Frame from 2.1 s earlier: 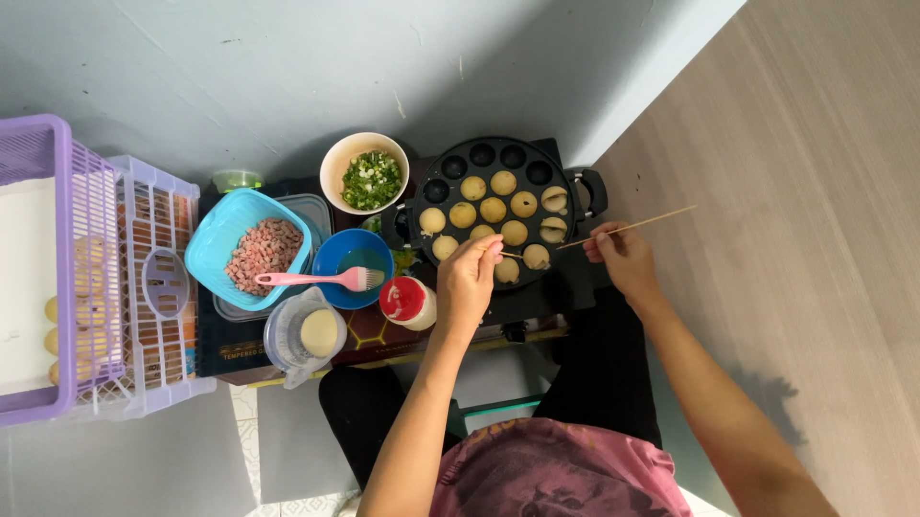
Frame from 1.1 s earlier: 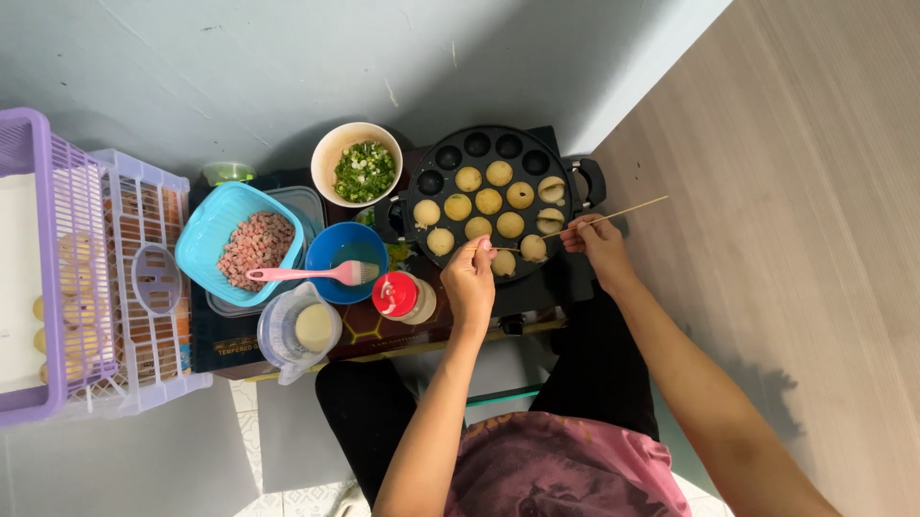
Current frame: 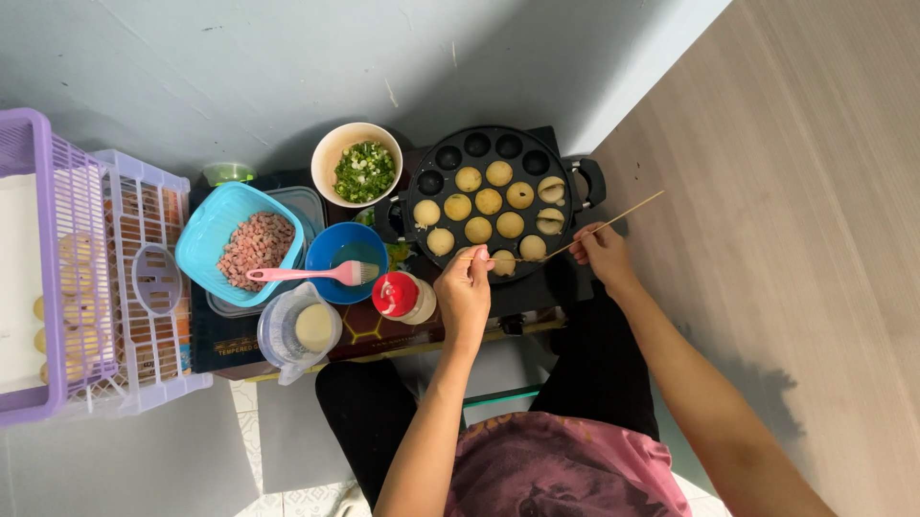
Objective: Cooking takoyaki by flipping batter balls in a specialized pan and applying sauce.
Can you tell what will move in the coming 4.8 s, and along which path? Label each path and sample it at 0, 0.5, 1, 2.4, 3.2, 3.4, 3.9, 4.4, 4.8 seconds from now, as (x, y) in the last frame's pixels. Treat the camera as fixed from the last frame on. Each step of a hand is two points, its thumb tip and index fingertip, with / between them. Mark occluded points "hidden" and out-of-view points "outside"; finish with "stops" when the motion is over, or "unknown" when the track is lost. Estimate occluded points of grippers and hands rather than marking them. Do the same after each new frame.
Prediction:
wooden skewer: (604, 225) (601, 223) (597, 220) (607, 220) (612, 220) (618, 220) (594, 223) (616, 221) (520, 258)
wooden skewer: (494, 258) (495, 261) (497, 262) (497, 252) (496, 256) (485, 255) (487, 256) (487, 257) (506, 289)
left hand: (480, 252)/(483, 247) (480, 255)/(483, 251) (485, 256)/(489, 251) (491, 244)/(495, 240) (487, 248)/(491, 244) (471, 249)/(477, 244) (471, 251)/(475, 245) (473, 252)/(476, 245) (510, 280)/(513, 265)
right hand: (584, 233)/(576, 239) (581, 232)/(573, 237) (579, 231)/(571, 237) (587, 224)/(575, 227) (590, 222)/(580, 227) (601, 222)/(590, 230) (577, 230)/(566, 238) (598, 221)/(585, 230) (523, 291)/(522, 283)

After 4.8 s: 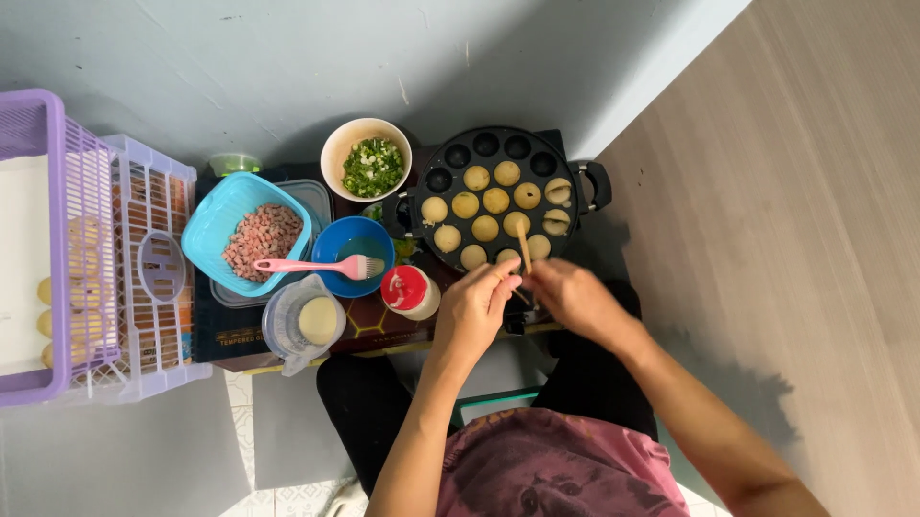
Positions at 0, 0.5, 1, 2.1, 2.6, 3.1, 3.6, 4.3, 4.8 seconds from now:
wooden skewer: (526, 256) (373, 353) (437, 335) (627, 227) (626, 222) (630, 222) (627, 218) (623, 202) (627, 197)
wooden skewer: (513, 284) (372, 364) (435, 339) (527, 208) (525, 212) (520, 214) (521, 218) (526, 185) (523, 184)
left hand: (517, 275)/(521, 261) (369, 360)/(380, 347) (446, 338)/(456, 328) (529, 202)/(531, 195) (524, 203)/(526, 201) (513, 206)/(516, 203) (510, 209)/(514, 207) (521, 179)/(523, 176) (520, 178)/(524, 175)
right hand: (528, 288)/(527, 281) (459, 311)/(459, 286) (452, 344)/(451, 333) (631, 223)/(612, 222) (624, 217)/(606, 216) (632, 216)/(614, 218) (626, 213)/(606, 216) (627, 198)/(609, 196) (624, 193)/(605, 193)

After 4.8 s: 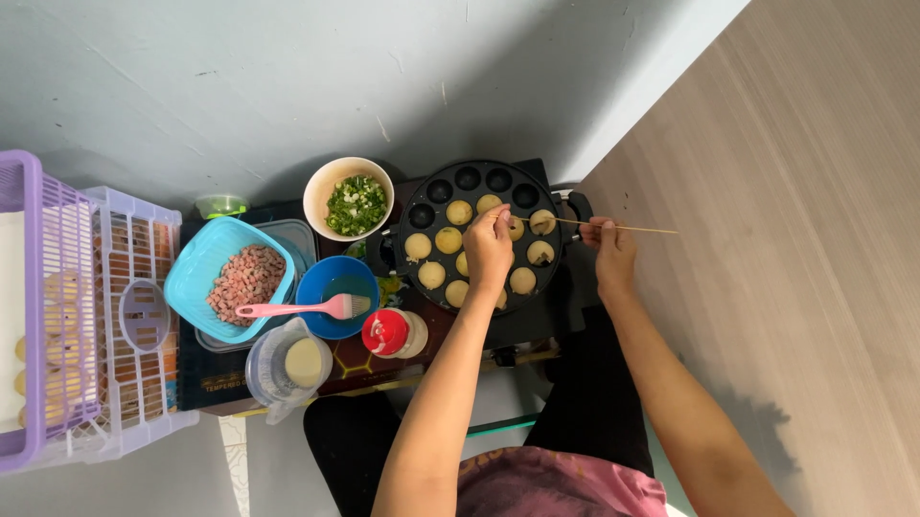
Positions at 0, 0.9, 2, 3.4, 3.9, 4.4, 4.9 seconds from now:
wooden skewer: (614, 225) (603, 227) (399, 410) (357, 368) stops
wooden skewer: (509, 217) (509, 221) (384, 416) (351, 379) stops
squeeze bottle with red cap: (397, 333) (397, 333) (397, 333) (631, 272) (633, 265) stops
left hand: (505, 211)/(509, 208) (501, 211)/(505, 209) (387, 403)/(397, 398) (332, 377)/(342, 363) stops
right hand: (611, 222)/(592, 221) (602, 222)/(583, 224) (435, 356)/(433, 319) (604, 299)/(614, 245) (609, 288)/(609, 239) (607, 282)/(605, 236) (605, 281)/(604, 235)

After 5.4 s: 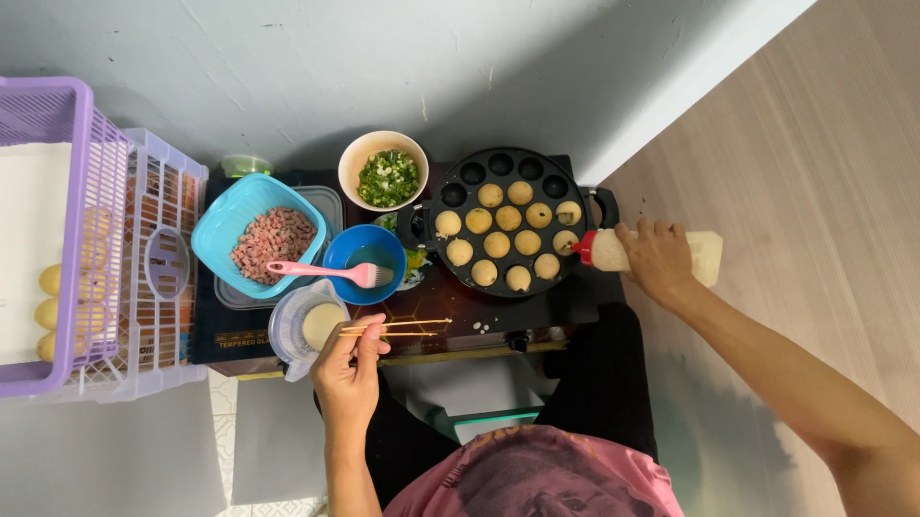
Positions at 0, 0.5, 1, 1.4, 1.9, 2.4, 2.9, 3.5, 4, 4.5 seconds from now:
wooden skewer: (397, 325) (398, 323) (396, 326) (392, 327) (392, 328) (391, 327) (390, 327) (392, 326) (351, 331) (329, 360)
wooden skewer: (388, 335) (389, 333) (387, 336) (383, 338) (384, 338) (383, 338) (383, 337) (385, 336) (344, 343) (323, 371)
squeeze bottle with red cap: (648, 254) (648, 257) (649, 228) (645, 222) (648, 221) (647, 224) (646, 238) (647, 258) (530, 331) (417, 315)
left hand: (372, 328)/(382, 319) (372, 327)/(383, 318) (371, 330)/(381, 321) (368, 333)/(378, 322) (367, 332)/(377, 323) (366, 333)/(376, 323) (366, 331)/(377, 322) (367, 330)/(378, 321) (326, 340)/(341, 333) (304, 373)/(315, 361)
right hand: (622, 270)/(623, 229) (621, 275)/(625, 230) (620, 253)/(628, 202) (614, 241)/(621, 196) (622, 238)/(625, 198) (619, 245)/(623, 198) (618, 265)/(631, 213) (622, 283)/(623, 232) (517, 346)/(522, 295) (404, 345)/(419, 289)

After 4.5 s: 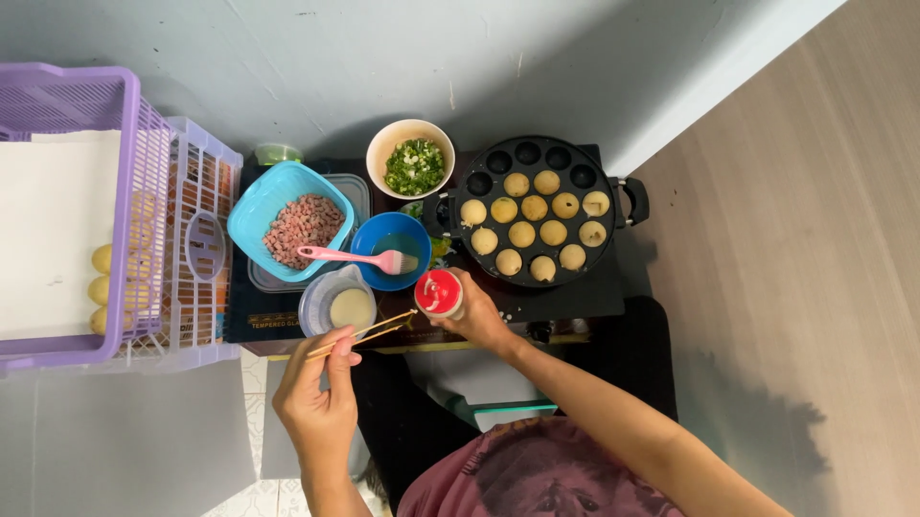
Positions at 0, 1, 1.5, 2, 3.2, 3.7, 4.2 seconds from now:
wooden skewer: (362, 332) (475, 350) (341, 338) (486, 273) (496, 240) (497, 244) (512, 253)
wooden skewer: (356, 342) (464, 357) (334, 350) (488, 281) (494, 248) (493, 252) (511, 261)
squeeze bottle with red cap: (444, 296) (453, 291) (455, 289) (639, 285) (634, 279) stops
left hand: (339, 343)/(349, 332) (465, 347)/(475, 344) (308, 351)/(319, 341) (472, 280)/(476, 270) (480, 241)/(485, 234) (474, 245)/(481, 238) (510, 252)/(517, 246)
right hand: (431, 326)/(446, 271) (482, 336)/(483, 287) (440, 319)/(458, 262) (625, 314)/(626, 256) (616, 306)/(620, 253) stops

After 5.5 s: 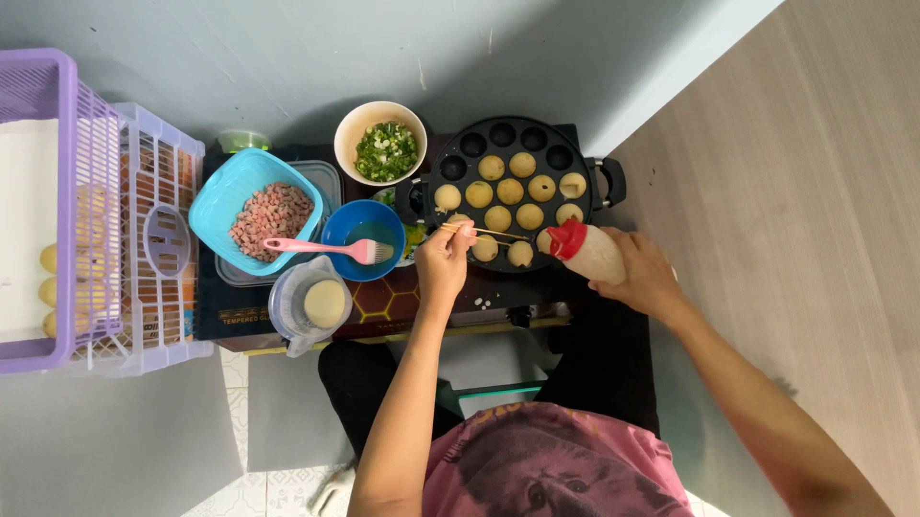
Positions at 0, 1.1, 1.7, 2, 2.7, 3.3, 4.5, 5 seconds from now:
wooden skewer: (483, 231) (469, 237) (457, 254) (471, 234) (468, 235) (494, 249) (502, 242) (502, 242)
wooden skewer: (477, 238) (464, 244) (455, 261) (468, 242) (465, 244) (493, 255) stops
left hand: (466, 228)/(471, 224) (444, 235)/(450, 232) (433, 257)/(440, 252) (449, 237)/(455, 230) (442, 236)/(450, 232) (499, 250)/(506, 247) stops
right hand: (591, 287)/(604, 232) (590, 288)/(597, 232) (589, 287)/(596, 233) (591, 287)/(598, 231) (591, 287)/(598, 231) (592, 285)/(600, 230) (598, 273)/(577, 231) (598, 275)/(580, 234)

